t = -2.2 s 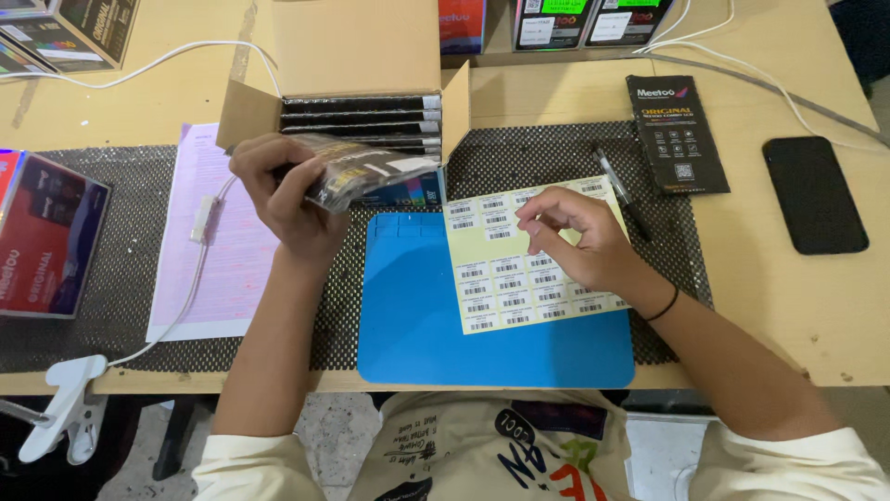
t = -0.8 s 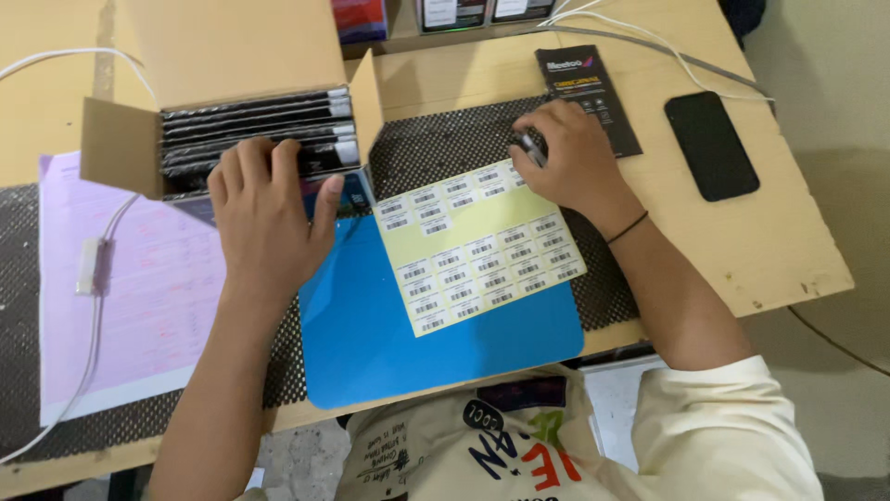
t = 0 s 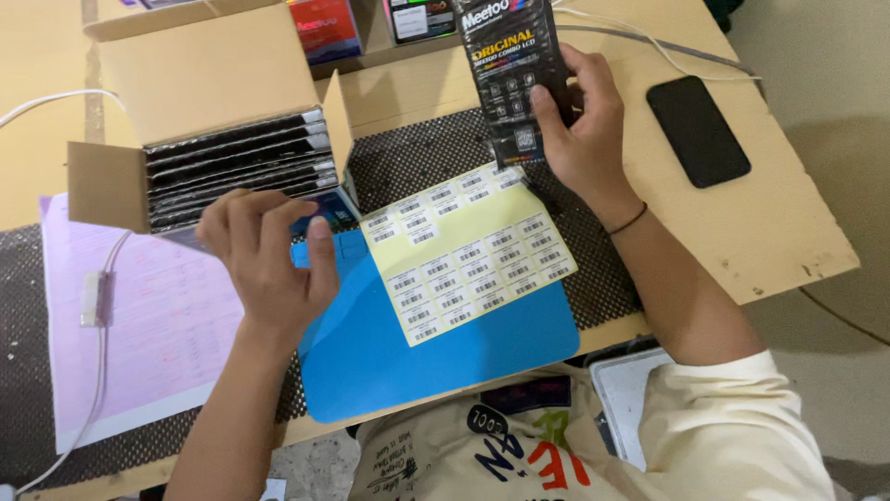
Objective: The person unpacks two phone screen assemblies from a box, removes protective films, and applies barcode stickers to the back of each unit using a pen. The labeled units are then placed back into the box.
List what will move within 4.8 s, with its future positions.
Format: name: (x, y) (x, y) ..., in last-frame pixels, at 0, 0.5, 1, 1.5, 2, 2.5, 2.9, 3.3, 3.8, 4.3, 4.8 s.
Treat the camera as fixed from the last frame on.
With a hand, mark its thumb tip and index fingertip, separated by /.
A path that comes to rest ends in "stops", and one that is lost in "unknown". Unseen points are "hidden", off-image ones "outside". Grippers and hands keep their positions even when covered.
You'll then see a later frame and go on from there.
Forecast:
black Meetoo screen pouch: (515, 77) (416, 292) (384, 246) (385, 244) (375, 263) (281, 293) stops
phone screen with orange flex cable: hidden hidden hidden (450, 187) (532, 147) (447, 202) (451, 210) (445, 203) (309, 141) (324, 150) (356, 160)
clear printed protective film: hidden hidden hidden hidden (532, 147) (447, 202) (451, 210) (446, 202) (399, 235) (465, 221) (477, 245)
left hand: (317, 218)/(313, 216) (459, 320)/(342, 208) (428, 266)/(375, 192) (421, 264)/(402, 196) (434, 301)/(419, 222) (430, 285)/(439, 279) (451, 311)/(448, 264) (442, 284)/(443, 255) (378, 235)/(343, 191) (383, 249)/(335, 187) (388, 269)/(359, 212)
right hand: (538, 86)/(550, 49) (427, 302)/(433, 283) (513, 245)/(462, 220) (455, 204)/(456, 220) (581, 79)/(560, 86) (509, 140)/(494, 138) (501, 133)/(507, 129) (505, 136)/(500, 141) (476, 256)/(470, 253) (564, 177)/(565, 176) (557, 188)/(560, 185)

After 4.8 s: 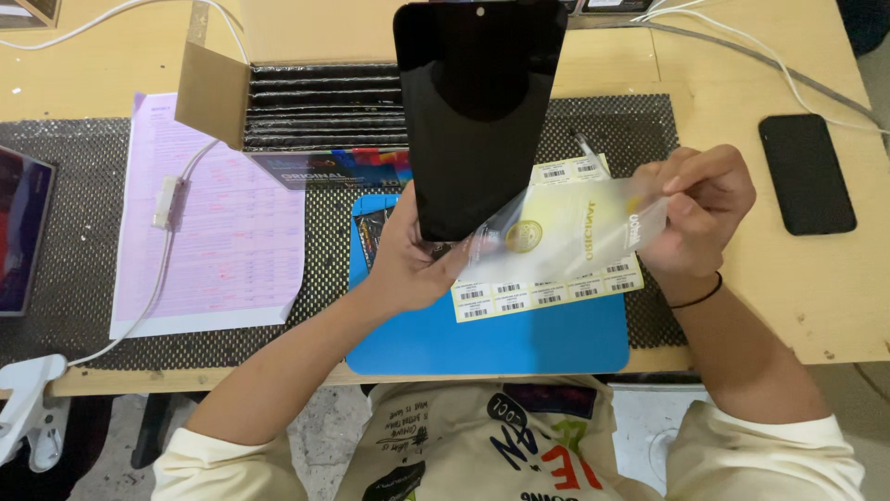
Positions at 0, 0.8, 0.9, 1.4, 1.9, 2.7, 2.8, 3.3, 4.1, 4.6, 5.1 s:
phone screen with orange flex cable: (473, 118) (472, 118) (471, 118) (468, 116) (473, 118) (459, 105) (458, 104) (451, 101) (539, 200) (528, 232) (532, 219)
clear printed protective film: (563, 234) (562, 229) (559, 229) (553, 230) (549, 227) (538, 215) (537, 215) (533, 214) (551, 200) (539, 205) (534, 197)
left hand: (474, 236)/(459, 172) (475, 236)/(443, 159) (474, 236)/(448, 161) (481, 239)/(455, 157) (479, 232)/(464, 161) (504, 225)/(480, 173) (503, 231)/(477, 173) (490, 253)/(450, 158) (493, 256)/(520, 217) (472, 247)/(500, 244) (455, 194)/(496, 195)
right hand: (671, 194)/(673, 192) (666, 197)/(668, 192) (661, 194)/(661, 195) (654, 196)/(655, 195) (652, 198)/(648, 194) (639, 191)/(645, 194) (639, 192)/(645, 194) (634, 194)/(638, 195) (631, 145)/(640, 160) (612, 149)/(614, 156) (638, 148)/(645, 160)

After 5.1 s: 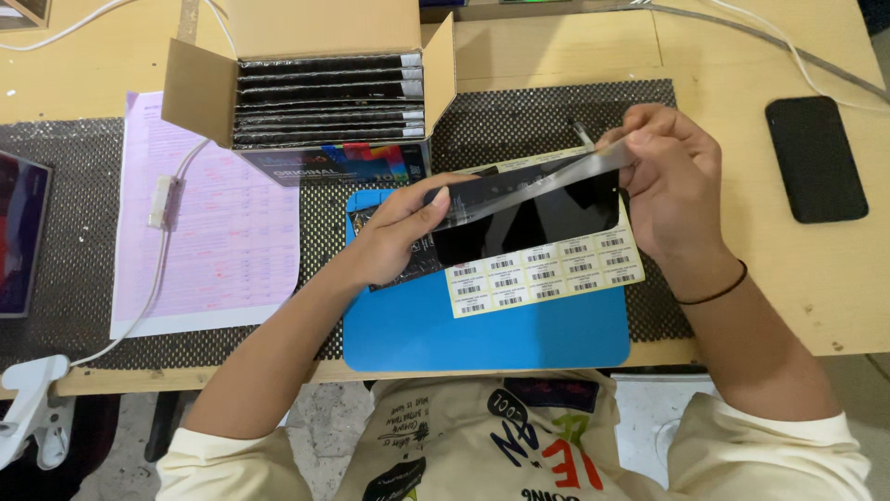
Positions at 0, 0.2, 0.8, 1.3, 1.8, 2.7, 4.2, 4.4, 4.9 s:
phone screen with orange flex cable: (526, 212) (532, 209) (525, 206) (532, 185) (514, 140) (487, 82) (497, 100) (485, 91) (499, 109)
clear printed protective film: (528, 188) (536, 185) (525, 195) (543, 185) (532, 163) (545, 189) (504, 141) (501, 143) (500, 112)
left hand: (445, 187)/(488, 187) (446, 188)/(485, 193) (442, 186)/(470, 184) (460, 199)/(477, 207) (455, 193)/(479, 177) (446, 205)/(434, 144) (463, 188)/(457, 158) (455, 182)/(446, 152) (461, 195)/(460, 162)
right hand: (635, 135)/(643, 147) (636, 137)/(648, 151) (620, 168)/(628, 179) (640, 143)/(645, 150) (647, 145)/(648, 153) (672, 142)/(659, 145) (646, 117)/(633, 129) (539, 195)/(528, 197) (517, 216)/(487, 174)

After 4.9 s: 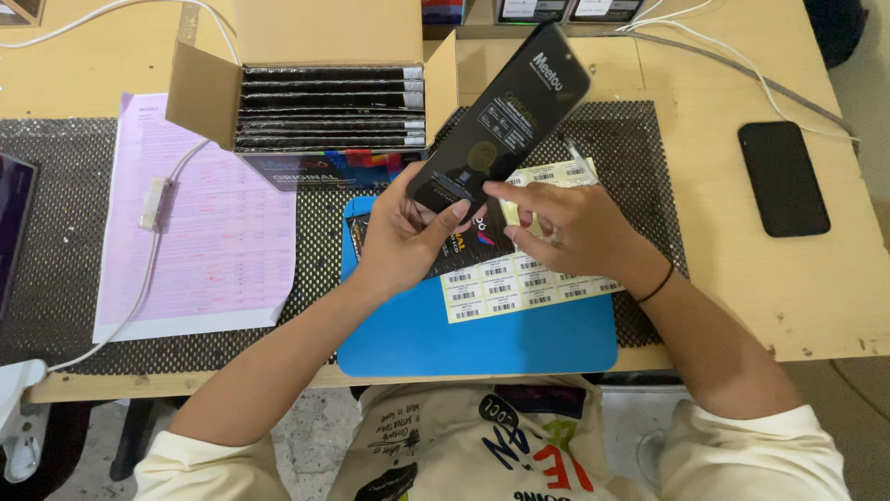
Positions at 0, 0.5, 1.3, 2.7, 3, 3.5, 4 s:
phone screen with orange flex cable: (501, 122) (551, 189) (556, 212) (480, 151) (444, 133) (400, 112) (417, 119)
clear printed protective film: (501, 125) (551, 189) (556, 212) hidden hidden hidden hidden
left hand: (463, 203)/(461, 171) (485, 238)/(488, 201) (458, 218)/(503, 219) (484, 249)/(464, 175) (474, 226)/(445, 156) (456, 204)/(405, 136) (464, 208)/(425, 149)
right hand: (514, 225)/(486, 183) (575, 154)/(640, 63) (605, 201)/(629, 186) (560, 195)/(547, 185) (534, 205)/(536, 202) (498, 259)/(484, 242) (487, 227)/(487, 215)

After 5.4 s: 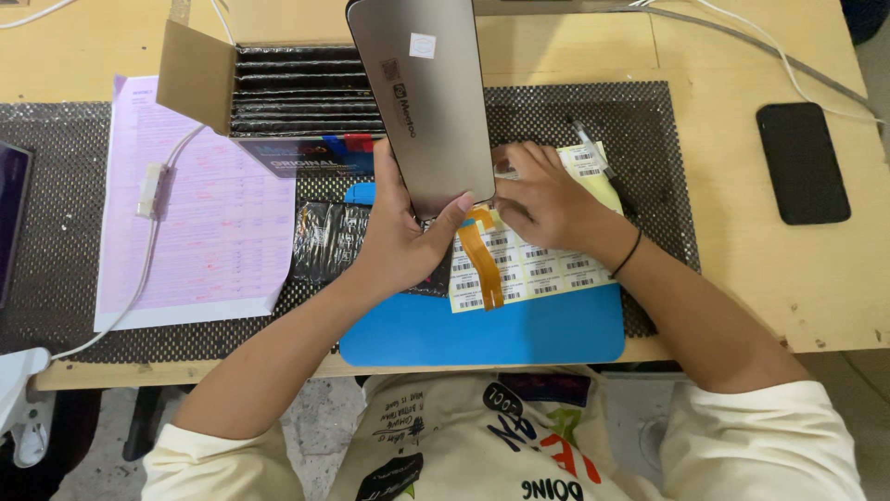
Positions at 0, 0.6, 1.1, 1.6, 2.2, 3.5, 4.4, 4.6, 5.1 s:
phone screen with orange flex cable: (424, 100) (428, 103) (498, 145) (521, 178) (522, 176) (450, 189) (485, 200) (488, 205) (494, 211)
clear pen with black grip: (598, 156) (598, 156) hidden hidden hidden (604, 140) (631, 243) (638, 241) (625, 248)
white barcode sticker: hidden hidden (558, 174) (539, 191) (524, 181) (456, 190) (495, 205) (500, 210) (502, 216)
left hand: (464, 196)/(422, 129) (470, 198)/(430, 131) (494, 224)/(492, 163) (498, 256)/(507, 192) (510, 254)/(504, 196) (410, 169)/(434, 141) (494, 239)/(458, 161) (496, 245)/(475, 176) (488, 247)/(483, 195)
right hand: (496, 209)/(505, 206) (514, 202)/(511, 199) (576, 164)/(558, 163) (546, 182)/(559, 143) (542, 179)/(573, 133) (604, 160)/(610, 154) (527, 213)/(554, 218) (538, 198)/(566, 223) (524, 205)/(552, 225)

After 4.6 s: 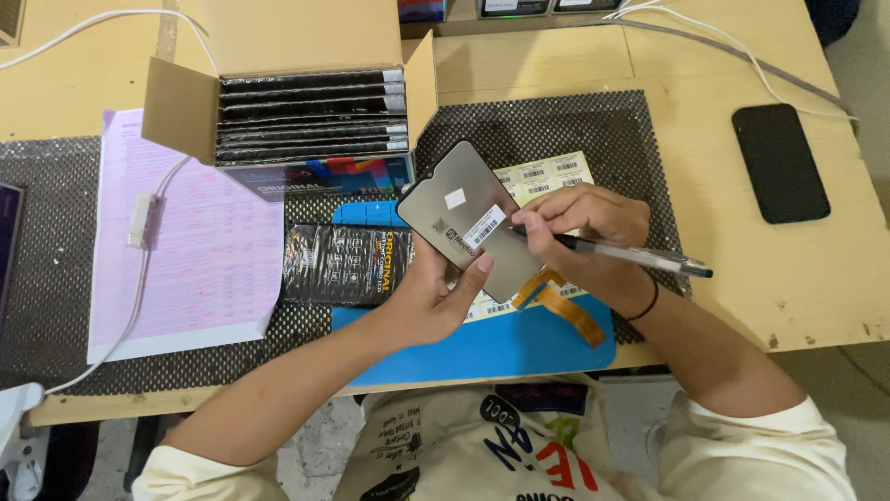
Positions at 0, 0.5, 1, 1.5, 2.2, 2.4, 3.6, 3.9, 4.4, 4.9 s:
black Meetoo screen pouch: (355, 266) (355, 266) (355, 266) (355, 266) (355, 266) (355, 266) (355, 266) (355, 266) (375, 268) (388, 215)
phone screen with orange flex cable: (473, 221) (478, 227) (474, 223) (472, 221) (471, 220) (470, 221) (465, 217) (494, 243) (576, 169) (560, 112)
clear pen with black grip: (617, 252) (604, 259) (598, 260) (597, 263) (598, 259) (600, 257) (539, 178) (494, 219) stops
white barcode sticker: (484, 225) (487, 231) (482, 228) (482, 226) (482, 226) (481, 226) (473, 219) (495, 246) (588, 159) (575, 114)
left hand: (483, 260)/(458, 194) (475, 263)/(466, 212) (477, 260)/(468, 213) (481, 257)/(472, 211) (477, 254)/(470, 213) (478, 255)/(469, 212) (464, 231)/(463, 175) (480, 257)/(488, 200) (403, 330)/(408, 223) (445, 242)/(411, 144)
right hand: (518, 213)/(547, 236) (505, 221)/(534, 239) (502, 217)/(530, 236) (505, 212)/(531, 238) (507, 209)/(538, 232) (513, 206)/(540, 232) (525, 192)/(535, 169) (536, 216)/(530, 139) (618, 129)/(611, 86) (622, 114)/(653, 74)

